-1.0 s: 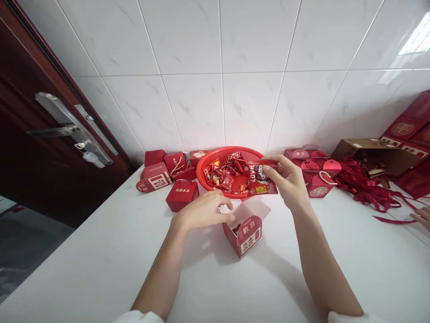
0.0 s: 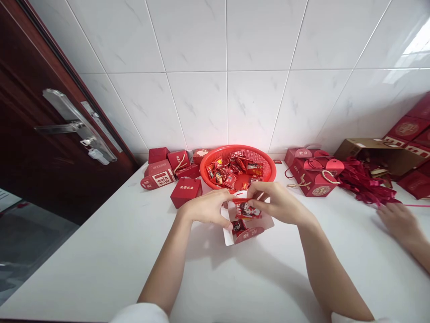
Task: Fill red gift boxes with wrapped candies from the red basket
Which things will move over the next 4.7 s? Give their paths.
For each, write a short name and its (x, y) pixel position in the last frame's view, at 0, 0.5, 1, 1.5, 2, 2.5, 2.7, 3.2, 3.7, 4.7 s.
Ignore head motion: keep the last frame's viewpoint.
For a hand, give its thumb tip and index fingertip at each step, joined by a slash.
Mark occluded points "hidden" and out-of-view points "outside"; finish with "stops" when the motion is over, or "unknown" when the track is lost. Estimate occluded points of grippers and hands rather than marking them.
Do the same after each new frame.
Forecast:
red gift box with rounded flaps: (246, 224) (244, 226) (241, 226) (247, 231) (245, 231) (242, 232) (242, 232) (246, 235) (253, 230) (312, 182)
red LOVE candy packet: (246, 210) (240, 220) (246, 230) (246, 230) hidden hidden hidden hidden hidden hidden
left hand: (232, 230)/(240, 205) (232, 230)/(239, 202) (239, 212)/(239, 197) (257, 217)/(251, 196) (243, 215)/(250, 194) (240, 233)/(249, 200) (240, 232)/(248, 200) (252, 223)/(252, 216) (251, 224)/(255, 204) (241, 210)/(244, 199)
right hand: (253, 201)/(251, 205) (254, 212)/(245, 216) (252, 238)/(258, 247) (253, 242)/(252, 240) (251, 238)/(249, 230) (254, 224)/(248, 233) (255, 225)/(247, 236) (264, 229)/(255, 221) (255, 233)/(261, 216) (307, 180)/(314, 172)

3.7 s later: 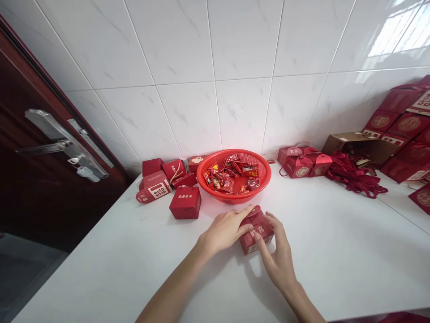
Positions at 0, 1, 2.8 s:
red gift box with rounded flaps: (255, 231) (305, 178) (312, 177)
left hand: (253, 225)/(254, 205) (242, 213)/(244, 201) unknown
right hand: (258, 233)/(262, 216) (300, 177)/(307, 168) (276, 209)/(277, 196)

